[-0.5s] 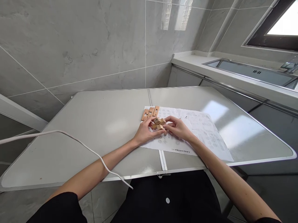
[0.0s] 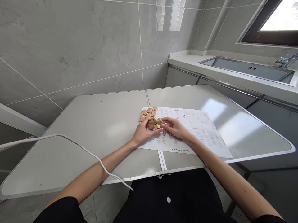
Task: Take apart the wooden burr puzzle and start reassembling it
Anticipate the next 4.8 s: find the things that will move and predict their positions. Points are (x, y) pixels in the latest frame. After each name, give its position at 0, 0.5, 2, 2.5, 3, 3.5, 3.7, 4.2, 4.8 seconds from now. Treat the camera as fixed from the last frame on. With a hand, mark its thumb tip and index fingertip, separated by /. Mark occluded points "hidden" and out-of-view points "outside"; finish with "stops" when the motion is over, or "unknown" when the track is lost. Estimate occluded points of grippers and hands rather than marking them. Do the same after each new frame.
notched wooden puzzle piece: (158, 121) (158, 121) (159, 116) (159, 118) (160, 119) (161, 121) (161, 120) (159, 119) (164, 119)
left hand: (163, 130)/(157, 120) (162, 129)/(156, 122) (158, 126)/(156, 122) (155, 122)/(155, 122) (157, 122)/(157, 124) (159, 124)/(158, 128) (159, 124)/(157, 127) (153, 122)/(149, 125) (151, 125)/(147, 128)
right hand: (160, 125)/(159, 123) (161, 125)/(158, 123) (163, 119)/(161, 117) (162, 121)/(161, 124) (164, 122)/(166, 128) (163, 126)/(162, 131) (163, 125)/(163, 131) (162, 122)/(165, 127) (165, 121)/(172, 126)

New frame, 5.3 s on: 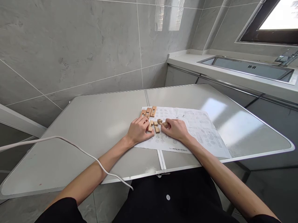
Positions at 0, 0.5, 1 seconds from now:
notched wooden puzzle piece: (162, 123) (160, 124) (160, 129)
left hand: (152, 129)/(147, 131) (153, 134)/(148, 132) (159, 135)/(159, 124)
right hand: (163, 125)/(170, 129) (160, 128)/(168, 131) (157, 131)/(164, 132)

